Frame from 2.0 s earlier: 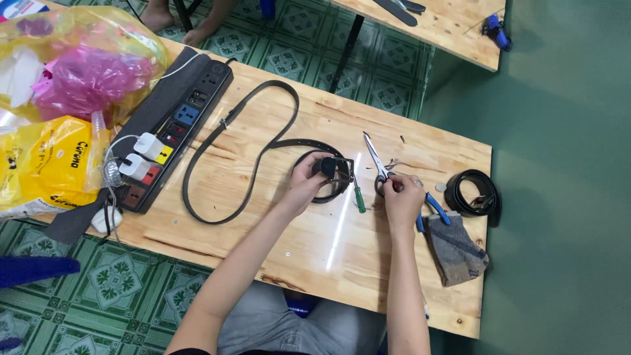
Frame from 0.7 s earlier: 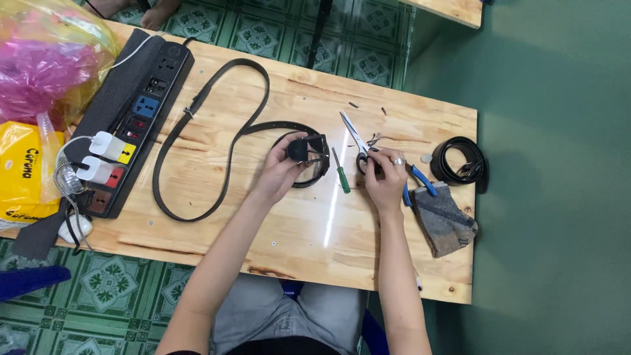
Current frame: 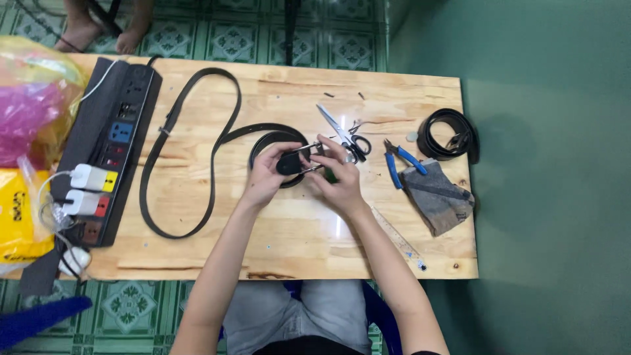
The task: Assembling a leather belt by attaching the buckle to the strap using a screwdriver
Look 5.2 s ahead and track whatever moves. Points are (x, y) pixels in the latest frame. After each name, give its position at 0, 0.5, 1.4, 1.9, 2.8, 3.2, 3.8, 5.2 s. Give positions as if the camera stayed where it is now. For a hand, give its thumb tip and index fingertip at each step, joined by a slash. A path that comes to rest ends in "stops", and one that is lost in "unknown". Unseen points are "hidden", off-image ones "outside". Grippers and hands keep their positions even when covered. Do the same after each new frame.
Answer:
small folded black leather piece: (290, 163) (293, 158) (291, 160) (295, 160) (302, 162) (302, 166) (301, 171) (305, 163)
left hand: (302, 168)/(299, 142) (304, 165)/(290, 137) (302, 159)/(299, 142) (308, 167)/(301, 144) (304, 162)/(306, 156) (304, 163)/(309, 160) (312, 170)/(301, 164) (310, 168)/(302, 163)
right hand: (306, 171)/(309, 156) (308, 172)/(310, 166) (314, 162)/(309, 163) (311, 165)/(311, 165) (316, 163)/(314, 160) (314, 163)/(316, 162) (308, 177)/(315, 160) (302, 176)/(320, 150)

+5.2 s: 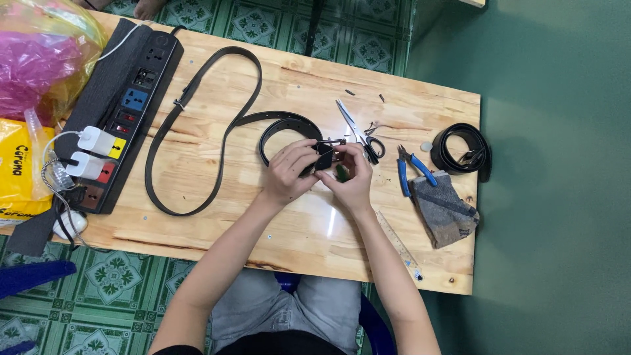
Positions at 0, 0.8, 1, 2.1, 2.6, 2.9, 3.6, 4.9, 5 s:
metal belt buckle: (332, 151) (335, 152) (339, 155) (368, 146) (412, 150) (383, 152) (349, 160) (334, 154) (334, 154)
small folded black leather piece: (322, 158) (339, 158) (344, 162) (316, 143) (358, 180) (348, 195) stops
left hand: (327, 163)/(320, 157) (328, 162)/(328, 159) (333, 168)/(334, 168) (318, 148)/(311, 143) (349, 191)/(351, 192) (340, 190)/(349, 193) (330, 159)/(330, 162) (322, 157)/(320, 151) (322, 158)/(319, 152)
right hand: (316, 170)/(338, 147) (336, 157)/(354, 140) (333, 159)/(343, 147) (386, 147)/(373, 147) (420, 166)/(403, 152) (405, 155)/(382, 155) (370, 152)/(352, 155) (348, 155)/(336, 148) (346, 154)/(334, 148)

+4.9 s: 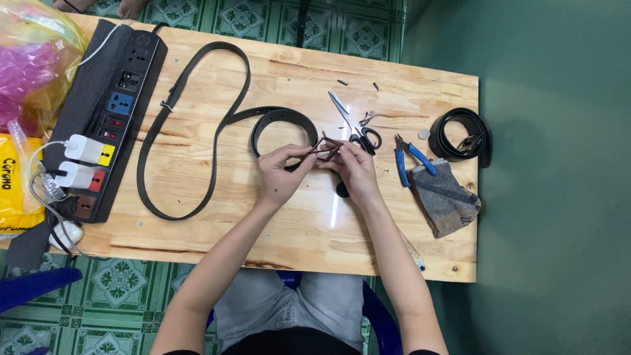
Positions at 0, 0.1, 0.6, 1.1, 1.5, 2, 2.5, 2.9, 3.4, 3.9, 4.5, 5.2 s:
metal belt buckle: (327, 149) (327, 149) (324, 147) (325, 148) (319, 153) (319, 154) (320, 154) (318, 157) (322, 154) (389, 132) (399, 144) hidden
left hand: (314, 153)/(312, 147) (314, 154)/(311, 148) (313, 153)/(306, 145) (312, 149)/(305, 141) (312, 147)/(304, 141) (314, 150)/(301, 139) (310, 148)/(309, 140) (308, 149)/(308, 141) (309, 151)/(309, 143) (316, 162)/(321, 149) (319, 163)/(326, 155) (311, 156)/(316, 155)
right hand: (342, 148)/(329, 142) (340, 148)/(327, 142) (338, 149)/(329, 144) (339, 149)/(330, 142) (333, 154)/(325, 147) (323, 162)/(322, 152) (328, 159)/(328, 153) (328, 159)/(327, 151) (336, 156)/(334, 148) (398, 138)/(397, 130) (410, 145)/(412, 126) (371, 161)/(367, 168)

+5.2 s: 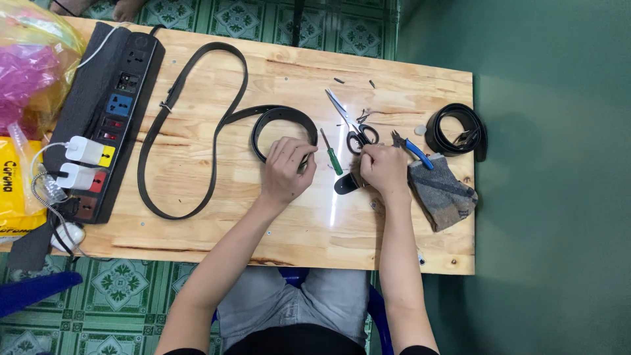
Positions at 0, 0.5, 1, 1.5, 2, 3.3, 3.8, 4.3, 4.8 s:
wide black belt strap with holes: (282, 111) (282, 111) (284, 113) (283, 143) (274, 121) hidden (350, 83) (313, 138) (283, 150)
left hand: (310, 151)/(316, 150) (294, 146)/(300, 149) (258, 138)/(257, 122) (267, 135)/(263, 120) (256, 132)/(245, 108) (206, 120)/(235, 103) (274, 192)/(291, 189) outside (242, 354)/(260, 341)
right hand: (369, 157)/(365, 163) (357, 160)/(353, 165) (343, 164)/(334, 173) (334, 169)/(329, 180) (310, 171)/(321, 150) unknown

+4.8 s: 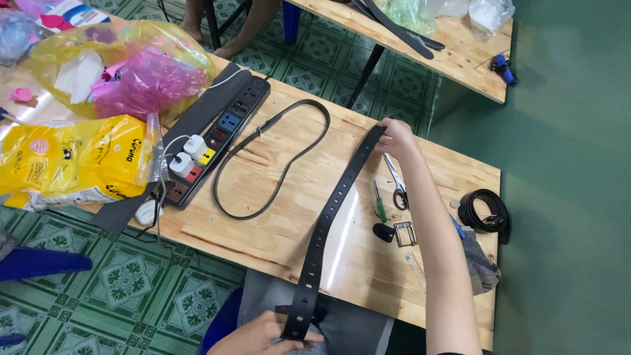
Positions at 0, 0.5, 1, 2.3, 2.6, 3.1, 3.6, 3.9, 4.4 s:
metal belt buckle: (405, 234) hidden hidden (418, 224) (419, 231) (376, 196) (370, 186) (369, 179) (371, 174)
wide black belt strap with holes: (342, 189) (334, 182) (350, 168) (360, 135) (353, 136) (358, 133) stops
left hand: (305, 344)/(322, 337) (293, 327)/(310, 308) (316, 273)/(323, 273) (364, 177)/(366, 166) (348, 188)/(349, 179) (364, 182)/(374, 184) (367, 190)/(372, 184) (370, 179)/(373, 180) (369, 181)/(369, 175)
right hand: (379, 123)/(381, 124) (331, 183)/(329, 183) (338, 172)/(328, 176) (406, 234)/(420, 227) (407, 242)/(426, 229) (381, 212)/(381, 192) (380, 199)/(371, 192) (388, 199)/(389, 189) (387, 242)/(397, 221)

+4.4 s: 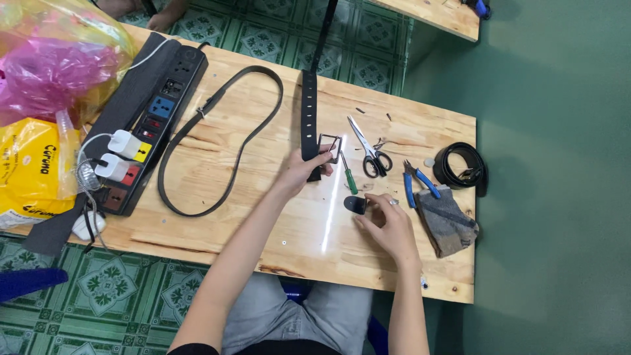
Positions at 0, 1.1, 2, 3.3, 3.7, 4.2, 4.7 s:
metal belt buckle: (329, 149) (340, 158) (335, 163) (335, 167) (337, 170) (339, 172) (346, 174)
small folded black leather piece: (356, 204) (356, 184) (359, 178) (357, 183) (340, 190) (346, 186) (357, 189)
wide black belt strap with holes: (310, 101) (311, 105) (312, 107) (310, 107) (312, 108) (317, 109) (318, 114)
left hand: (331, 155)/(332, 147) (339, 165)/(333, 155) (335, 163)/(329, 150) (334, 165)/(327, 155) (339, 171)/(330, 159) (320, 139)/(338, 161) (324, 162)/(332, 152)
right hand: (357, 219)/(365, 196) (361, 175)/(357, 164) (366, 180)/(381, 163) (362, 171)/(357, 173) (346, 177)/(343, 175) (346, 177)/(347, 174) (359, 174)/(361, 170)

